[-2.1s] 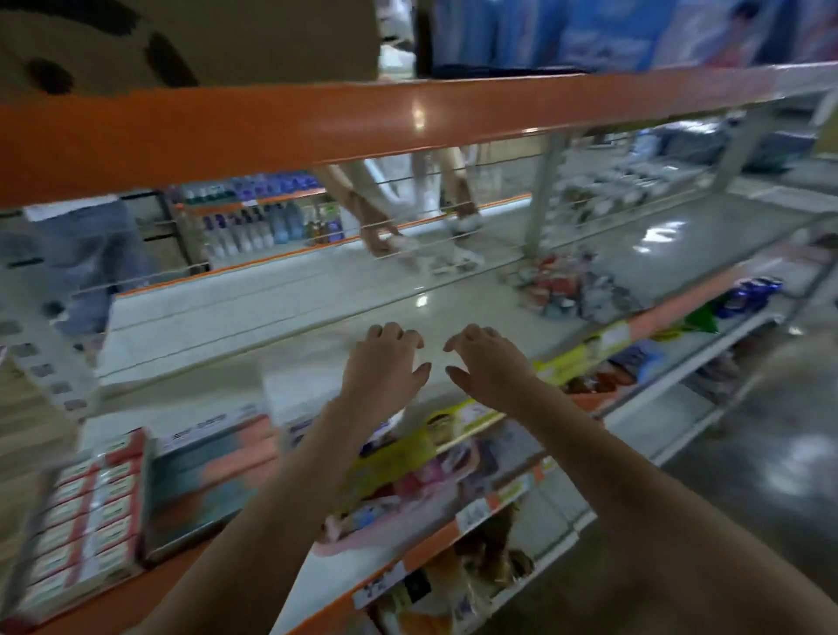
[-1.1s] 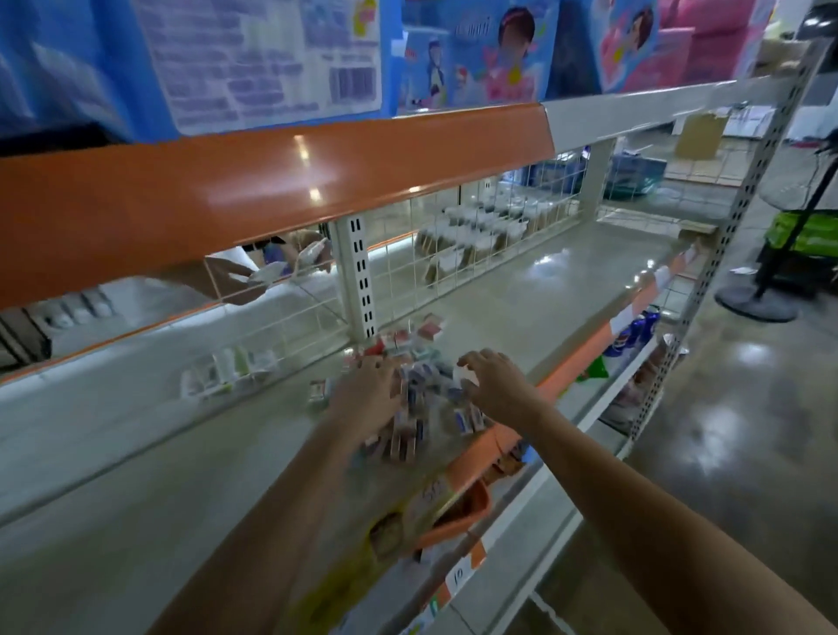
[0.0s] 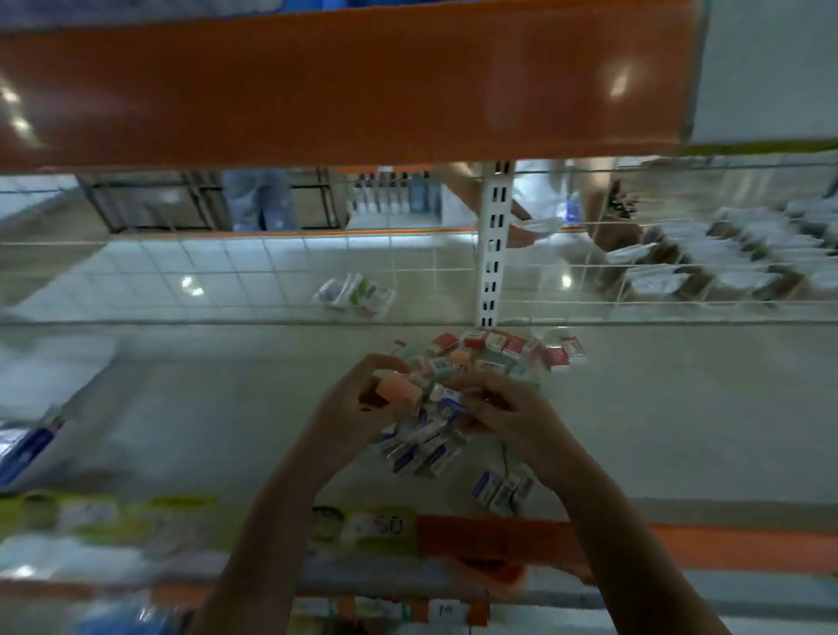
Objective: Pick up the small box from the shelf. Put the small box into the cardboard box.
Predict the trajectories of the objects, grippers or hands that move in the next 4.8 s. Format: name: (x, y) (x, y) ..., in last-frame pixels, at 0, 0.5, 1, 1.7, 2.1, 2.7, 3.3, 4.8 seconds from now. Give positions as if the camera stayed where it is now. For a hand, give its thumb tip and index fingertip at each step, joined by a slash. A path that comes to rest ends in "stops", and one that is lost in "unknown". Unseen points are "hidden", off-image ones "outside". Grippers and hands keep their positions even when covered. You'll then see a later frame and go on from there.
orange eraser: (398, 389) (185, 483) outside outside outside outside outside outside
small white and blue eraser box: (446, 397) (270, 453) outside outside outside outside outside hidden
left hand: (411, 402)/(410, 371) (218, 493)/(206, 456) outside outside outside outside outside outside
right hand: (462, 399)/(446, 385) (271, 475)/(254, 450) outside outside outside/(3, 402) (4, 412)/(21, 407) outside outside

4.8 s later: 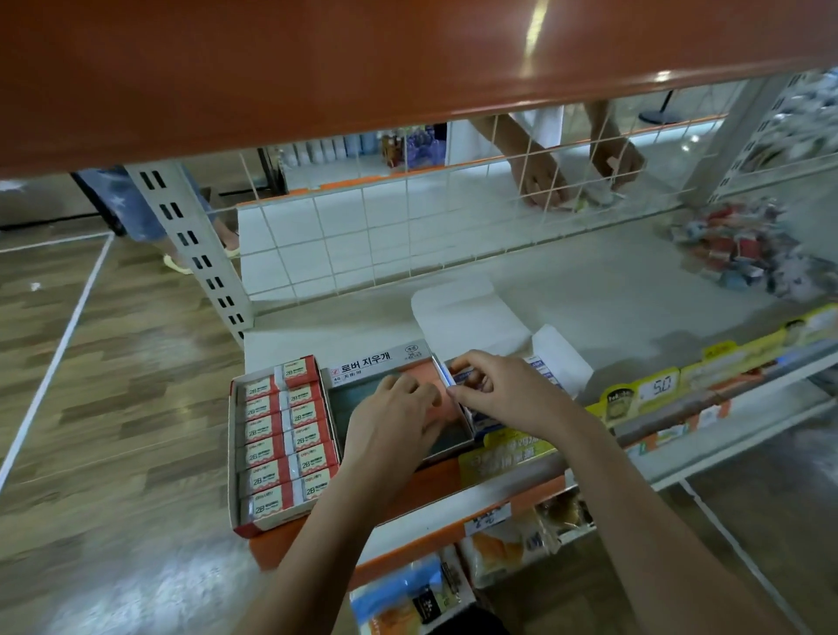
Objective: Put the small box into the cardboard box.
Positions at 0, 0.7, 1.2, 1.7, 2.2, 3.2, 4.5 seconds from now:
light blue eraser: hidden hidden hidden hidden hidden outside (600, 412)
small white and blue eraser box: hidden hidden hidden hidden hidden (793, 264) (555, 369)
left hand: (451, 405)/(441, 387) (725, 329)/(707, 303) outside/(811, 257) (755, 234)/(736, 216) (753, 234)/(723, 228) (802, 269)/(795, 249) (573, 422)/(531, 401)
right hand: (443, 384)/(442, 367) (738, 333)/(721, 300) outside/(835, 268) (796, 234)/(789, 224) (808, 228)/(793, 219) (797, 265)/(775, 254) (564, 367)/(547, 363)

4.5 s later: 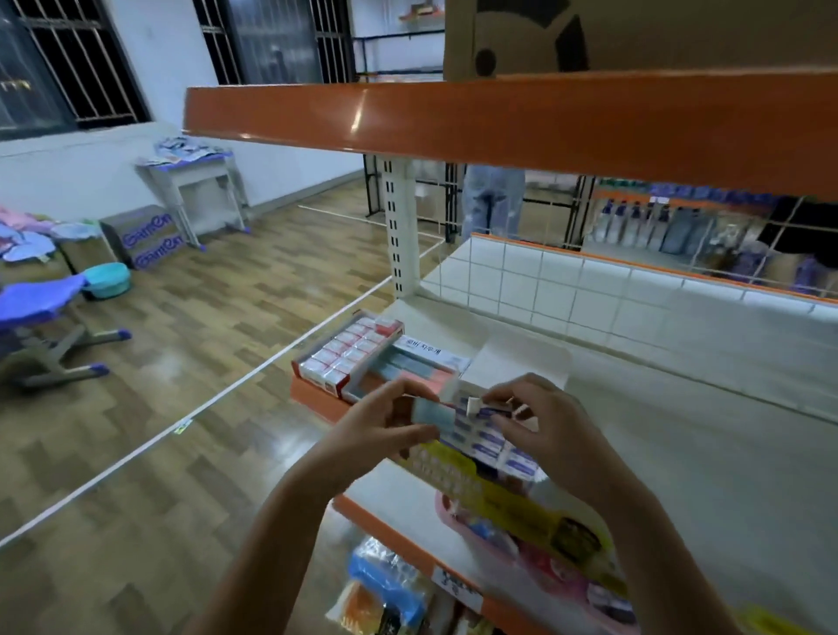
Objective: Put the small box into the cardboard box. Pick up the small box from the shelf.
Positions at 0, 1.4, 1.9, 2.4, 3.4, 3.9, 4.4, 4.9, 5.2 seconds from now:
light blue eraser: (433, 415) (476, 373) (475, 374) (391, 385) (399, 390) stops
small white and blue eraser box: (484, 408) (529, 423) (528, 433) hidden hidden hidden hidden hidden hidden
left hand: (438, 430)/(438, 404) (479, 371)/(478, 374) (478, 371)/(481, 371) (393, 379)/(402, 378) (405, 389)/(420, 378) (566, 426)/(582, 422) outside outside outside
right hand: (495, 415)/(481, 398) (535, 415)/(533, 409) (537, 430)/(533, 426) (447, 384)/(460, 397) (447, 394)/(446, 415) (597, 472)/(605, 475) outside outside outside

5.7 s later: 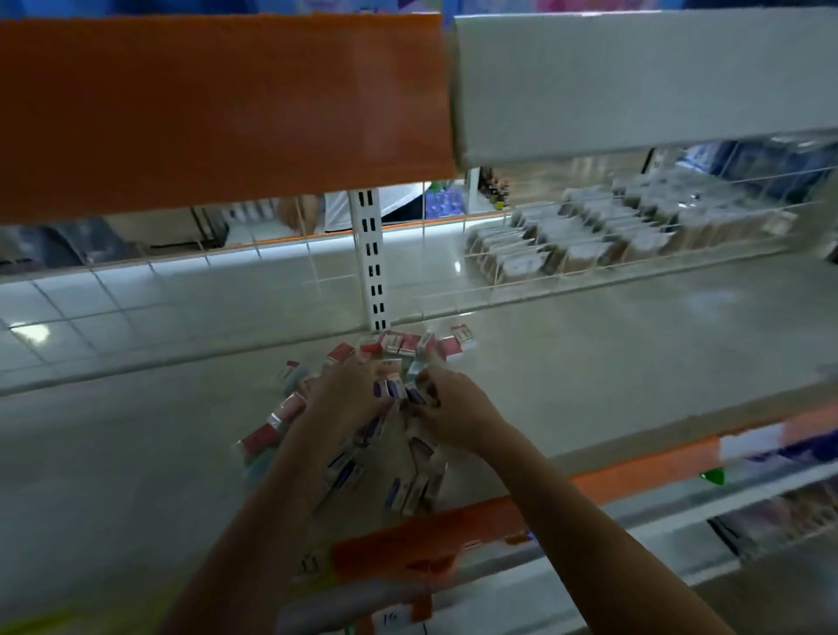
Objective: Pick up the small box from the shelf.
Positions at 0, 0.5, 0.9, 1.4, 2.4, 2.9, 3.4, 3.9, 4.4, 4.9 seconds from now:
small white and blue eraser box: hidden hidden (279, 513) hidden hidden hidden hidden outside outside outside
small white and blue eraser box: hidden (471, 391) (349, 471) outside outside outside outside outside stops
left hand: (398, 397)/(394, 363) (386, 386)/(374, 371) (278, 477)/(272, 472) outside outside outside outside outside outside outside
right hand: (408, 398)/(416, 380) (434, 394)/(424, 379) (334, 456)/(316, 437) outside outside outside outside outside outside outside

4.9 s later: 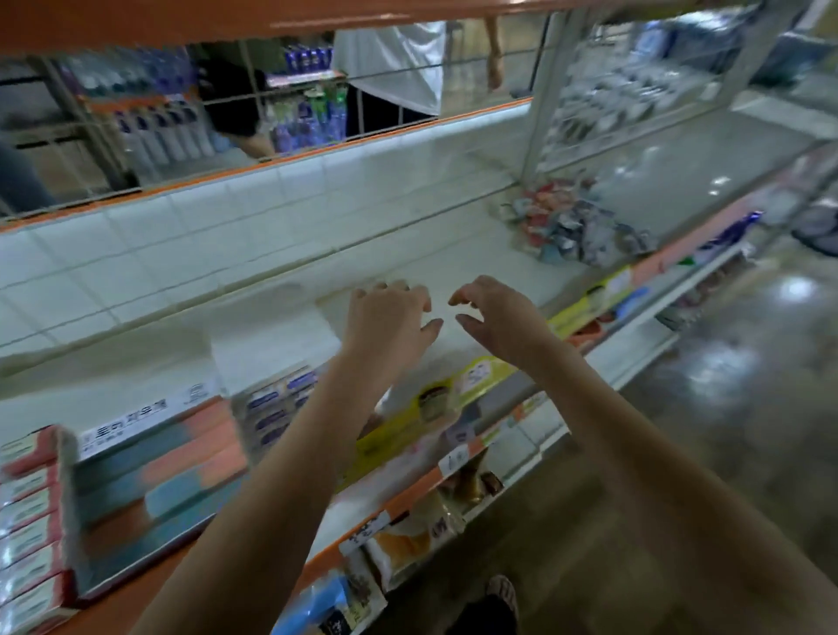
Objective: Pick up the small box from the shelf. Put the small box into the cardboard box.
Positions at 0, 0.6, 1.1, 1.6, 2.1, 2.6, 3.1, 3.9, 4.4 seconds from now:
small red and white eraser box: hidden hidden hidden (569, 208) (589, 225) (541, 339) (395, 456) (285, 378) (246, 395)
small white and blue eraser box: hidden hidden (630, 223) (620, 214) (602, 217) (537, 310) (409, 384) (330, 360) (335, 361)
left hand: (442, 313)/(425, 298) (609, 271)/(589, 249) (566, 228)/(565, 205) (574, 206)/(563, 202) (596, 231)/(583, 221) (543, 358)/(541, 328) (402, 471)/(385, 445) (291, 388)/(273, 362) (251, 406)/(234, 379)
right hand: (456, 313)/(450, 298) (641, 272)/(635, 251) (634, 226)/(631, 219) (621, 218)/(617, 214) (606, 223)/(597, 213) (542, 313)/(529, 304) (416, 389)/(397, 379) (325, 351)/(318, 347) (324, 356)/(321, 352)

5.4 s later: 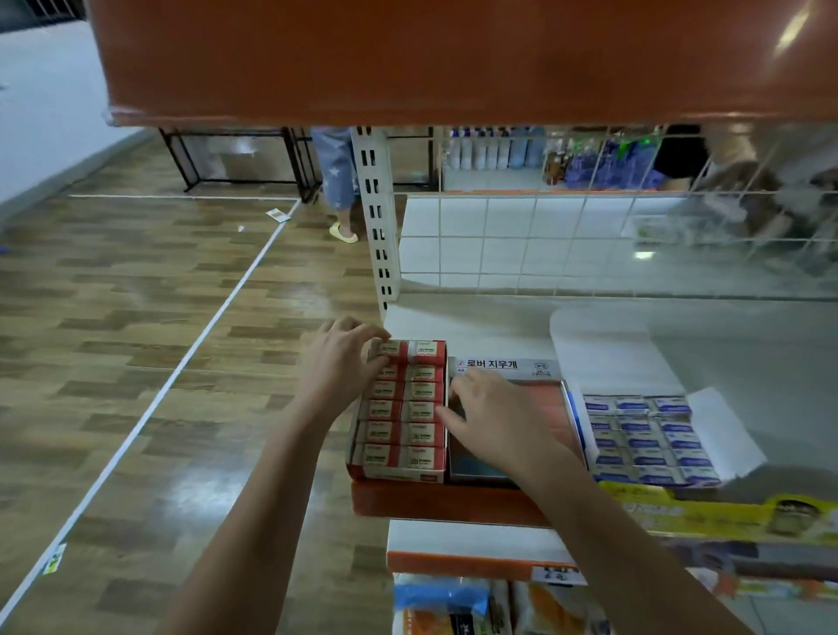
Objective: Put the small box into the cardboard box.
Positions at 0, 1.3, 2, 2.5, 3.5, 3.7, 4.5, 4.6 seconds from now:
orange eraser: hidden hidden hidden hidden outside outside (684, 566) (608, 527)
light blue eraser: hidden hidden hidden hidden outside outside (740, 498) (662, 462)
left hand: (387, 354)/(386, 331) outside outside outside outside outside (685, 572)/(697, 536) (612, 534)/(616, 502)
right hand: (429, 397)/(443, 394) outside outside outside outside outside (740, 514)/(729, 490) (666, 479)/(647, 455)

